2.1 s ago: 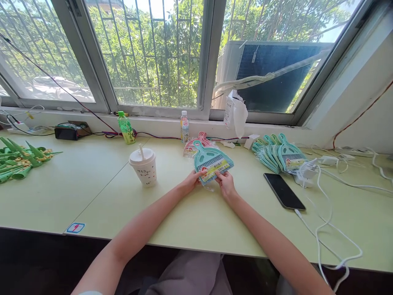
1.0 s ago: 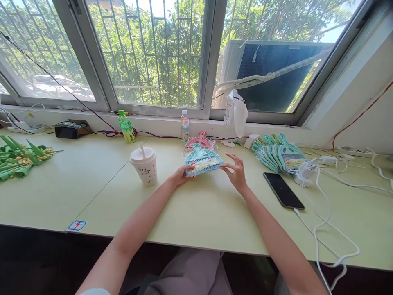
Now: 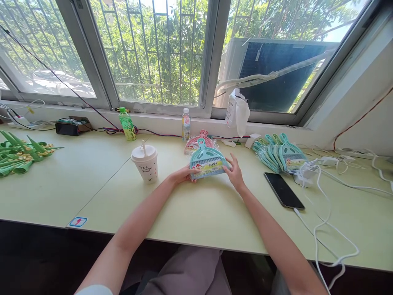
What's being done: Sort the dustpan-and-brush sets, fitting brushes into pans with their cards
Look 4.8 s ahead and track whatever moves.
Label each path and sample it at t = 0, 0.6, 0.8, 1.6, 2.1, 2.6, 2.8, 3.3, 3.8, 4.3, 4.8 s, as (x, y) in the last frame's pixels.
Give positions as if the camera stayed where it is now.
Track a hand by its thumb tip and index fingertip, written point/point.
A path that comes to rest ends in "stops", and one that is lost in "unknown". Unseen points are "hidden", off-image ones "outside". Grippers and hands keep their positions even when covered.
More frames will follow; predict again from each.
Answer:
mint green dustpan: (207, 160) (209, 158) (199, 157) (196, 146) (198, 147) (197, 149) (197, 149) (197, 149) (197, 149) (201, 156) (195, 150)
mint green hand brush: (207, 160) (209, 158) (199, 157) (196, 146) (198, 147) (197, 149) (197, 149) (197, 149) (197, 149) (201, 155) (194, 150)
colorful label card: (208, 167) (208, 167) (198, 165) (196, 153) (198, 153) (197, 154) (197, 154) (197, 154) (196, 155) (201, 160) (198, 155)
clear plastic bag: (207, 160) (209, 159) (199, 157) (196, 146) (198, 147) (198, 148) (198, 148) (198, 148) (198, 148) (201, 156) (195, 151)
left hand: (201, 172)/(203, 169) (199, 167)/(198, 161) (188, 162)/(188, 160) (183, 164)/(185, 162) (185, 165)/(187, 162) (179, 161)/(182, 163) (183, 164)/(185, 165) (185, 165)/(187, 165) (181, 160)/(182, 156) (185, 155)/(191, 164) (185, 161)/(188, 154)
right hand: (223, 167)/(227, 155) (220, 170)/(223, 163) (209, 170)/(212, 166) (209, 155)/(211, 152) (210, 154)/(217, 152) (213, 164)/(213, 162) (210, 166)/(211, 158) (208, 167)/(208, 155) (205, 167)/(203, 167) (219, 162)/(215, 164) (206, 164)/(201, 166)

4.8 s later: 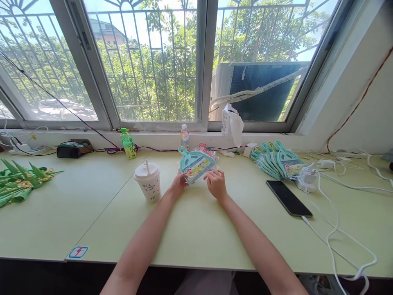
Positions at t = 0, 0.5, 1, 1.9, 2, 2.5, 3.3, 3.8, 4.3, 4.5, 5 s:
mint green dustpan: (196, 164) (199, 165) (199, 171) (215, 166) (216, 165) (216, 166) (201, 170) (206, 183) stops
mint green hand brush: (196, 164) (198, 165) (198, 170) (215, 165) (216, 165) (216, 166) (200, 170) (206, 183) stops
colorful label card: (200, 169) (203, 170) (202, 175) (218, 171) (219, 170) (218, 171) (207, 174) (246, 177) stops
clear plastic bag: (197, 166) (199, 167) (199, 171) (176, 160) (166, 163) stops
black smartphone: (288, 198) (288, 198) (288, 198) (288, 198) (288, 198) (288, 198) (288, 198) (288, 198) (283, 192) (283, 194) (271, 222)
left hand: (188, 176)/(190, 168) (195, 181)/(198, 173) (185, 167)/(195, 167) (174, 168)/(181, 168) (172, 167)/(178, 168) (168, 170)/(180, 167) (196, 172)/(194, 171) (196, 174)/(198, 177) stops
right hand: (209, 177)/(204, 179) (209, 171)/(209, 171) (208, 173)/(210, 168) (223, 171)/(226, 167) (225, 172)/(227, 167) (224, 171)/(227, 166) (209, 174)/(214, 168) (275, 178)/(274, 172) (273, 191)/(293, 185) (273, 194)/(291, 189) (266, 229)/(284, 220)

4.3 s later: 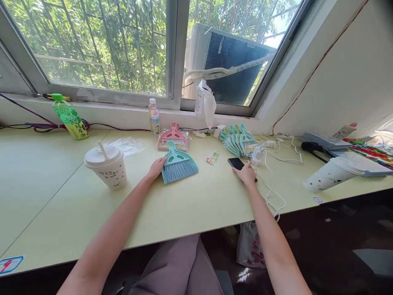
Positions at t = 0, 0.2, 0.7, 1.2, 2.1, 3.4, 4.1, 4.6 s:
black smartphone: (241, 168) (240, 170) (231, 192) (237, 196) (232, 189) (231, 190) (232, 192) (231, 196)
right hand: (233, 168)/(247, 162) (233, 170)/(246, 165) (226, 198)/(239, 190) (243, 196)/(253, 185) (229, 204)/(243, 183) (229, 200)/(241, 184) (229, 202)/(239, 194) (231, 207)/(239, 198)

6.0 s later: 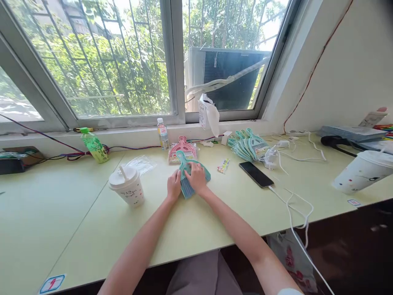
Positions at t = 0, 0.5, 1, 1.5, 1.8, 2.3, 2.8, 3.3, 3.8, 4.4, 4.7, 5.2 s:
mint green dustpan: (193, 177) (194, 183) (181, 172) (187, 185) (187, 185) (206, 191) (206, 195) (206, 192) (201, 184) (189, 172) (185, 170) (183, 166)
mint green hand brush: (187, 175) (195, 178) (213, 173) (222, 183) (214, 174) (205, 191) (205, 195) (205, 193) (198, 183) (189, 171) (185, 169) (183, 165)
colorful label card: (223, 166) (223, 166) (223, 166) (223, 166) (223, 166) (223, 166) (223, 166) (223, 166) (223, 166) (222, 166) (212, 160) (188, 168)
left hand: (180, 170)/(184, 171) (186, 171)/(191, 167) (165, 167)/(167, 174) (173, 174)/(172, 181) (175, 177)/(173, 181) (185, 181)/(183, 176) (184, 181)/(189, 180) (185, 183)/(191, 180) (186, 172)/(184, 163) (185, 173)/(183, 169) (182, 171)/(180, 168) (183, 174)/(180, 168)
right hand: (186, 170)/(188, 165) (195, 169)/(198, 171) (212, 164)/(215, 166) (214, 175)/(218, 173) (213, 165)/(216, 165) (199, 181)/(201, 180) (196, 185)/(199, 184) (196, 185)/(198, 183) (196, 174)/(198, 174) (222, 168)/(224, 165) (212, 161)/(213, 159) (191, 171)/(200, 162)

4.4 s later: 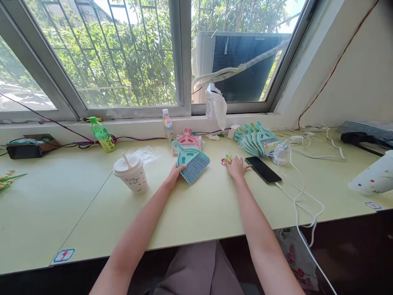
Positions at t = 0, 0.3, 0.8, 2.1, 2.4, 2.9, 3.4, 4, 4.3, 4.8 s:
mint green dustpan: (192, 163) (189, 161) (187, 157) (206, 154) (213, 151) (196, 159) (193, 161) (198, 154) (192, 157) (194, 156)
mint green hand brush: (192, 162) (189, 160) (186, 156) (205, 154) (212, 150) (195, 158) (192, 160) (197, 153) (192, 157) (194, 155)
colorful label card: (227, 159) (216, 153) (191, 160) (210, 156) (216, 153) (203, 158) (198, 162) (202, 157) (197, 159) (199, 159)
clear plastic bag: (146, 156) (146, 156) (146, 156) (172, 148) (179, 158) (171, 161) (175, 150) (173, 145) (182, 149) hidden
left hand: (188, 164)/(186, 160) (185, 162)/(183, 159) (185, 165)/(183, 159) (160, 161)/(169, 154) (169, 166)/(175, 165) (171, 164)/(172, 165) (172, 160)/(175, 160) (168, 154)/(169, 152) (184, 160)/(186, 160) unknown
right hand: (226, 161)/(229, 159) (216, 153)/(217, 152) (194, 163)/(204, 154) (209, 160)/(212, 157) (214, 158)/(218, 155) (204, 163)/(204, 159) (199, 166)/(200, 161) (201, 162)/(203, 158) (196, 165)/(198, 160) (198, 163)/(201, 159)

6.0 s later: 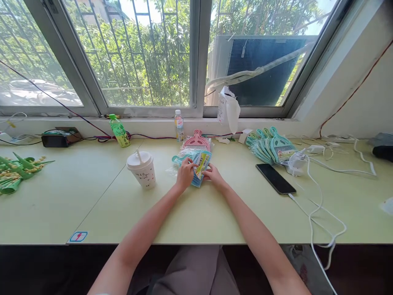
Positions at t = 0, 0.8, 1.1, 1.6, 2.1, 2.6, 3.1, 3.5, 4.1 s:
mint green dustpan: (196, 166) (198, 164) (198, 164) (193, 167) (194, 167) (193, 167) (198, 162) (201, 160) (202, 159)
mint green hand brush: (195, 164) (198, 162) (198, 163) (193, 166) (194, 165) (193, 166) (197, 161) (201, 158) (202, 158)
clear plastic bag: (184, 166) (186, 165) (185, 165) (181, 170) (181, 170) (180, 171) (189, 159) (193, 153) (196, 153)
left hand: (192, 166)/(198, 166) (195, 171)/(200, 167) (196, 172)/(199, 166) (194, 168)/(197, 160) (195, 168)/(198, 159) (195, 170)/(197, 160) (195, 169)/(196, 156) (196, 165)/(198, 159) (196, 170)/(197, 170)

